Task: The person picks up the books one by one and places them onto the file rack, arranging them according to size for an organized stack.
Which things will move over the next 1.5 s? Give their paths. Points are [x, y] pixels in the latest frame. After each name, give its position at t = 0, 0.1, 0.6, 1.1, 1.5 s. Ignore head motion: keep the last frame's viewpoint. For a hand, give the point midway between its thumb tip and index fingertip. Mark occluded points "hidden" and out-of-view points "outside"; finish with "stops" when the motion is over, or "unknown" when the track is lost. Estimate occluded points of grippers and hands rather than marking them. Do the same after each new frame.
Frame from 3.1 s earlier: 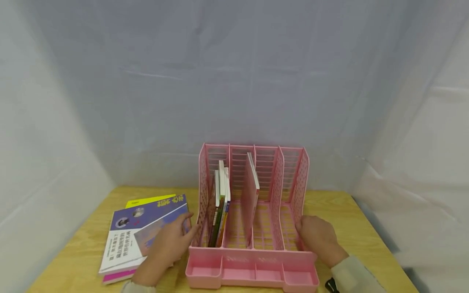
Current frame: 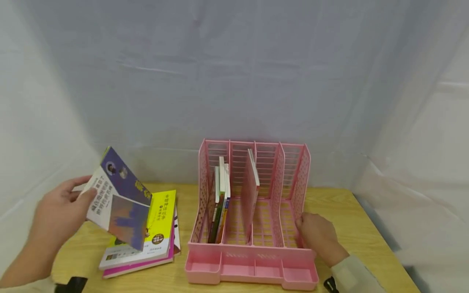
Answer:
purple and white book: hidden [126, 197] [146, 191] [169, 188] [150, 170]

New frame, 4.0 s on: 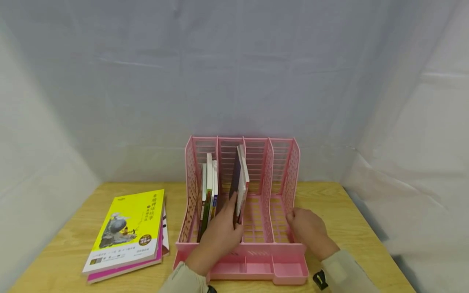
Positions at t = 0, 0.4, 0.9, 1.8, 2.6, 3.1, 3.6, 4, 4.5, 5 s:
left hand: [232, 203] [235, 205] [235, 204] [235, 205] [233, 206] [168, 209] [107, 233] [108, 238] [106, 237] [104, 238]

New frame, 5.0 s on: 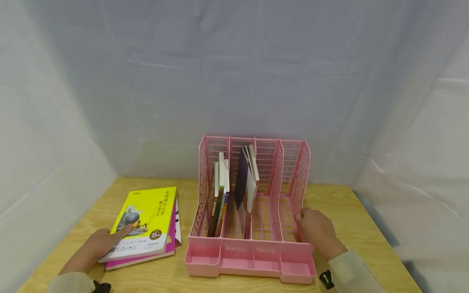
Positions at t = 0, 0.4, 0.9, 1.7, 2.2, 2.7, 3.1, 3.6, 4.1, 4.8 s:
yellow book: [141, 221] [142, 222] [137, 183] [143, 191] [128, 193] [146, 190] [140, 190] [139, 189] [150, 191] hidden
left hand: [120, 230] [117, 227] [114, 200] [136, 207] [126, 206] [138, 206] [135, 207] [135, 206] [140, 208] unknown

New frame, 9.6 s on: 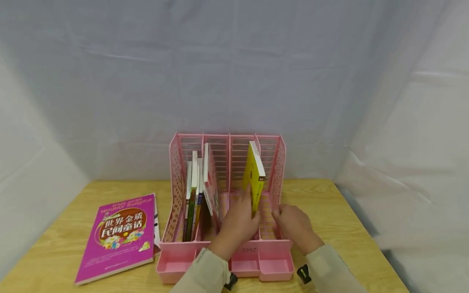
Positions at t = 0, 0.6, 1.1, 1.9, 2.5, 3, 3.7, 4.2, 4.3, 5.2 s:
magenta book: [120, 235] [120, 235] [120, 235] [121, 236] [121, 236] [114, 239] [114, 239] [102, 201] [105, 197] [117, 204]
left hand: [249, 194] [215, 207] [105, 214] [102, 237] [99, 231] [94, 233] [98, 234] [86, 198] [97, 201] [113, 211]

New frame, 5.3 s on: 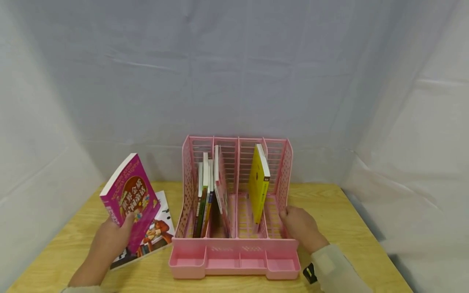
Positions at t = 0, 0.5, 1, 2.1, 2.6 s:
magenta book: [132, 200] [131, 200] [132, 200] [120, 198] hidden

